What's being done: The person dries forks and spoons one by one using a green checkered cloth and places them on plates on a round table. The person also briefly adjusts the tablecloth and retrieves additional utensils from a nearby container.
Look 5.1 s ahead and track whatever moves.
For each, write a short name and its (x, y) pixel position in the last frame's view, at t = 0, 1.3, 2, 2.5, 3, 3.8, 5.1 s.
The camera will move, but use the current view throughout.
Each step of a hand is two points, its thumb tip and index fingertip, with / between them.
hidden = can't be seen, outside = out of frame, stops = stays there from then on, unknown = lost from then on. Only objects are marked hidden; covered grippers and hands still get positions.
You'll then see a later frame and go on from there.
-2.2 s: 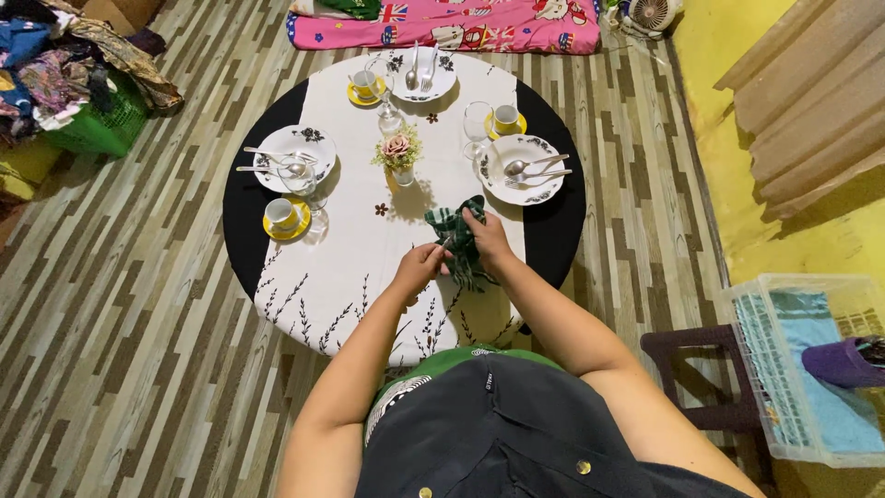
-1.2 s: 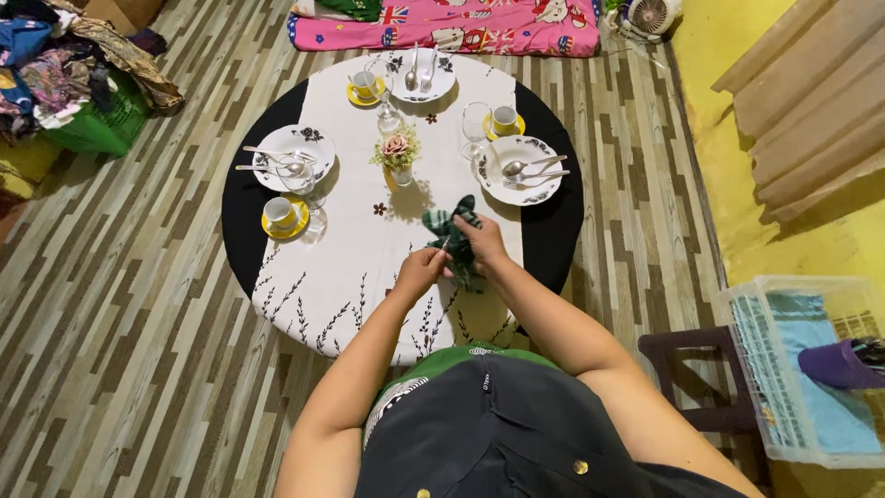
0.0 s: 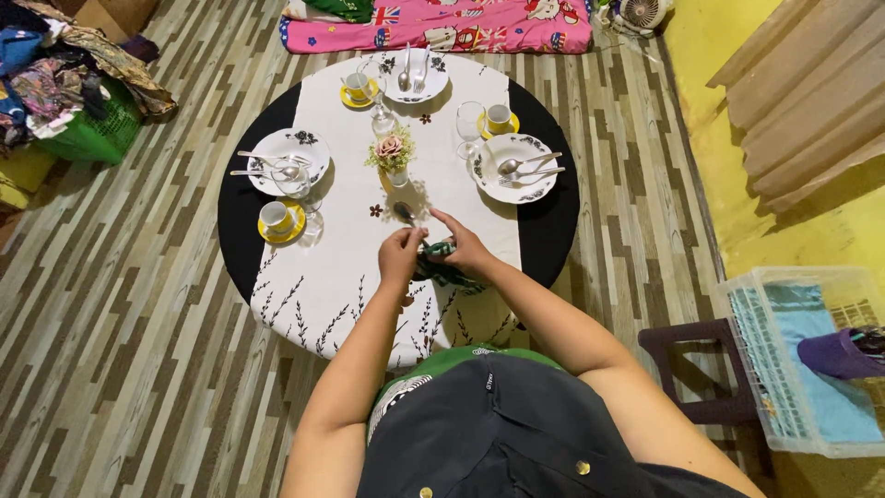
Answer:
green checkered cloth: (445, 268) (469, 237) (454, 247) (473, 236) (479, 235) (459, 258) (469, 284)
small silver spoon: (411, 225) (447, 235) (447, 220) (451, 235) (457, 238) (442, 239) (430, 269)
left hand: (421, 227)/(427, 233) (437, 246)/(446, 256) (437, 241)/(447, 253) (441, 251)/(449, 263) (443, 252)/(449, 264) (423, 239)/(420, 243) (435, 273)/(434, 276)
right hand: (424, 260)/(425, 199) (464, 203)/(480, 178) (437, 227)/(452, 198) (466, 214)/(479, 187) (468, 214)/(476, 189) (458, 249)/(456, 232) (449, 272)/(437, 263)

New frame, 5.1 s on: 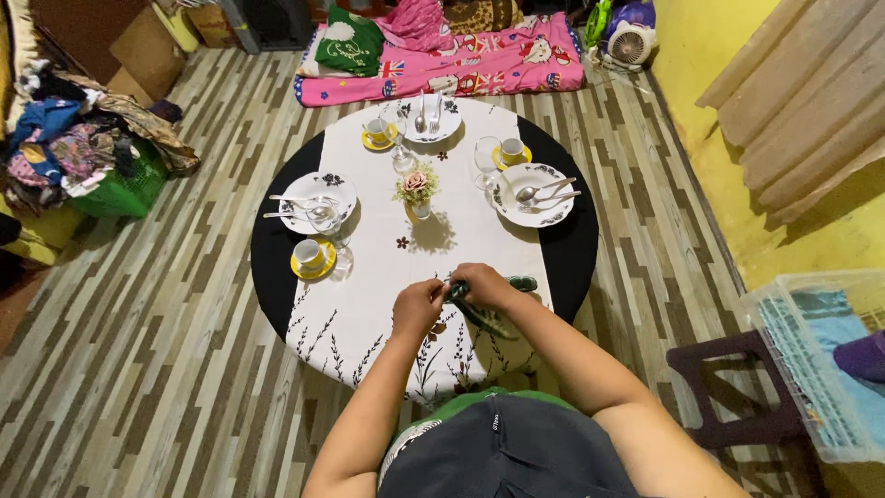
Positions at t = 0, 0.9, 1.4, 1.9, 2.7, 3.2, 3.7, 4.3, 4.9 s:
green checkered cloth: (483, 306) (469, 252) (458, 235) (452, 249) (422, 269) (415, 266) (414, 269) (428, 244) (431, 232)
small silver spoon: (448, 290) (446, 242) (439, 241) (438, 242) (410, 215) (398, 209) (400, 202) (421, 221) (423, 222)
left hand: (453, 293)/(452, 297) (432, 257)/(434, 262) (432, 251)/(440, 255) (432, 255)/(441, 260) (417, 220)/(419, 214) (400, 198)/(404, 199) (392, 193)/(400, 198) (413, 228)/(419, 231) (415, 235)/(426, 236)
right hand: (463, 296)/(451, 288) (483, 233)/(470, 218) (462, 204)/(472, 202) (458, 202)/(469, 205) (404, 236)/(415, 222) (398, 242)/(405, 228) (406, 238)/(416, 231) (425, 210)/(434, 203) (434, 192)/(447, 183)

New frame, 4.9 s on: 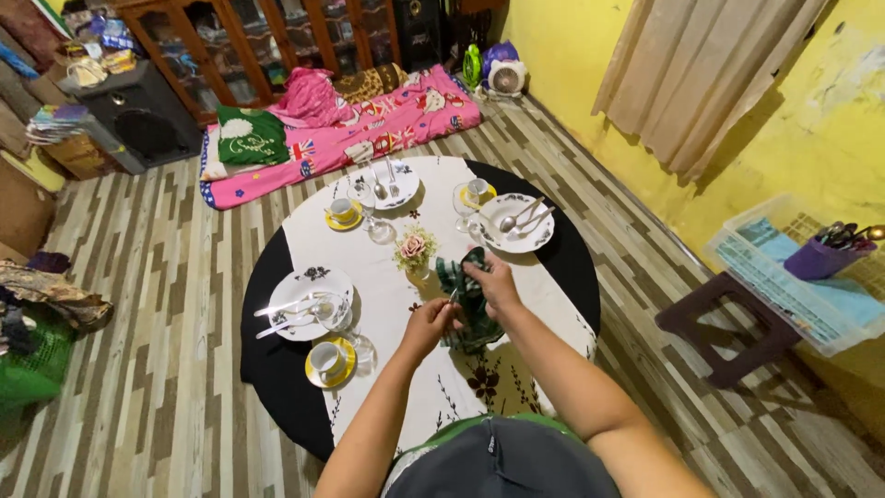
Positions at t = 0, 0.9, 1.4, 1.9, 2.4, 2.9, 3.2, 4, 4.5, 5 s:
green checkered cloth: (469, 300) (465, 312) (464, 347) (460, 346) (452, 308) (462, 311) (469, 313) (463, 322) (452, 322) (446, 354)
small silver spoon: (455, 293) (458, 280) (422, 293) (412, 286) (431, 304) (443, 309) (446, 310) (439, 316) (432, 320) (415, 320)
left hand: (453, 308)/(461, 306) (453, 310)/(460, 311) (429, 295)/(431, 291) (425, 293)/(434, 295) (428, 305)/(434, 311) (437, 319)/(445, 331) (438, 326)/(445, 341) (434, 326)/(443, 339) (431, 327)/(442, 337) (422, 318)/(419, 316)
right hand: (460, 261)/(467, 249) (455, 276)/(476, 254) (433, 333)/(436, 284) (428, 330)/(432, 284) (438, 288)/(457, 247) (458, 282)/(471, 254) (466, 276)/(488, 245) (455, 287)/(478, 264) (438, 293)/(458, 273) (425, 352)/(423, 293)

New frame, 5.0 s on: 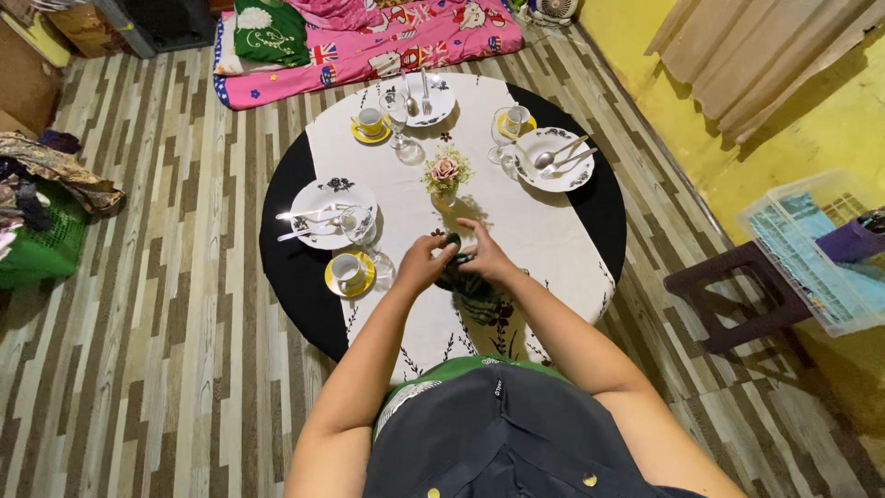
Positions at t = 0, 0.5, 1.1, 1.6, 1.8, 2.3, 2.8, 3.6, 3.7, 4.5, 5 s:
green checkered cloth: (469, 282) (469, 294) (480, 305) stops
small silver spoon: (448, 245) (439, 235) (394, 269) (383, 291) (367, 294) (353, 291) (349, 286) (365, 291) stops
left hand: (455, 244)/(451, 241) (453, 252)/(458, 253) (391, 281)/(395, 272) (377, 312)/(383, 304) (366, 313)/(365, 305) (350, 317)/(347, 307) (348, 313)/(337, 301) (370, 314)/(356, 294) (379, 314)/(365, 292) (497, 301)/(487, 270) (609, 325)/(605, 288)
right hand: (454, 279)/(458, 218) (447, 273)/(457, 211) (416, 272)/(419, 262) (397, 284)/(401, 283) (392, 285)/(395, 281) (378, 274)/(381, 274) (378, 282)/(383, 277) (441, 277)/(442, 264) (457, 277)/(458, 264) (598, 290)/(617, 266) (725, 333)/(754, 316)

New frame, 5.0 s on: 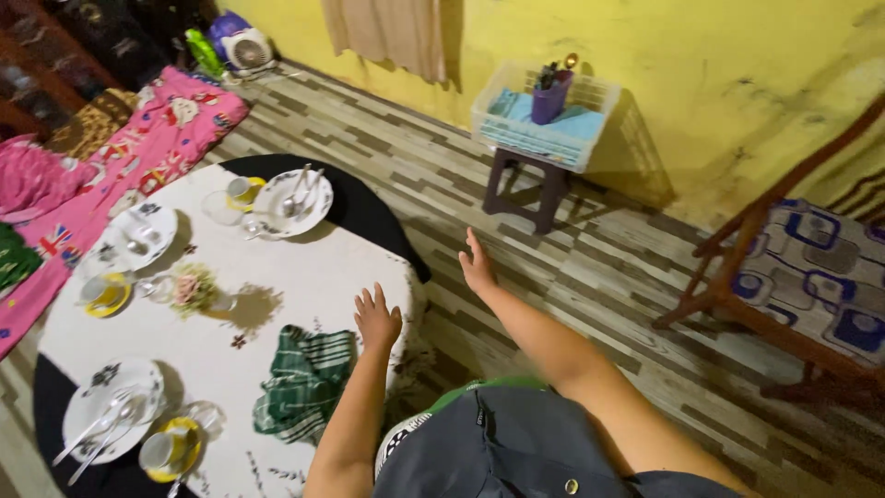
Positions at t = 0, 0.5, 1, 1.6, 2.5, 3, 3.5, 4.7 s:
left hand: (398, 310)/(376, 286) (471, 276)/(455, 246) (493, 227)/(486, 201) (538, 144)/(533, 108) (570, 104)/(563, 72) (565, 102)/(557, 72) (575, 101)/(565, 78) (574, 93)/(555, 75)
right hand: (461, 254)/(469, 228) (537, 240)/(540, 222) (562, 205)/(564, 190) (594, 144)/(596, 134) (615, 97)/(614, 82) (609, 83)/(601, 80) (587, 83)/(579, 78) (576, 37)/(577, 40)

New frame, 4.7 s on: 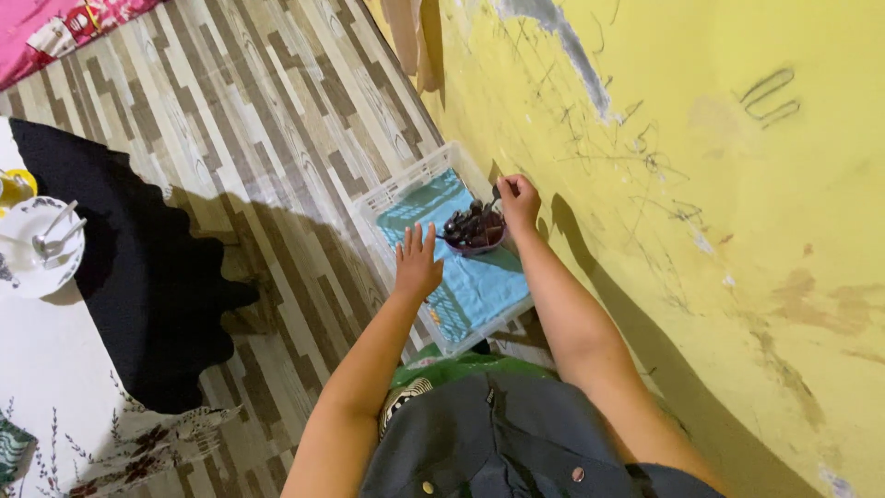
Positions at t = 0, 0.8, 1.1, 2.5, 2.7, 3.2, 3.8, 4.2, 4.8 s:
green checkered cloth: (11, 450) (11, 450) (11, 450) (11, 450) (11, 450) (11, 450) (11, 450) (11, 450) outside
long-handled metal spoon: (492, 202) (474, 231) (444, 234) (143, 421) (105, 449) outside outside outside outside
left hand: (442, 264)/(431, 225) (444, 255)/(446, 243) (426, 265)/(423, 255) (142, 458)/(157, 447) (109, 483)/(123, 467) (17, 495)/(33, 488) outside outside outside
right hand: (500, 178)/(502, 180) (499, 195)/(499, 205) (460, 199)/(459, 192) (129, 385)/(142, 384) (86, 418)/(96, 415) outside outside outside (4, 349)/(1, 342)

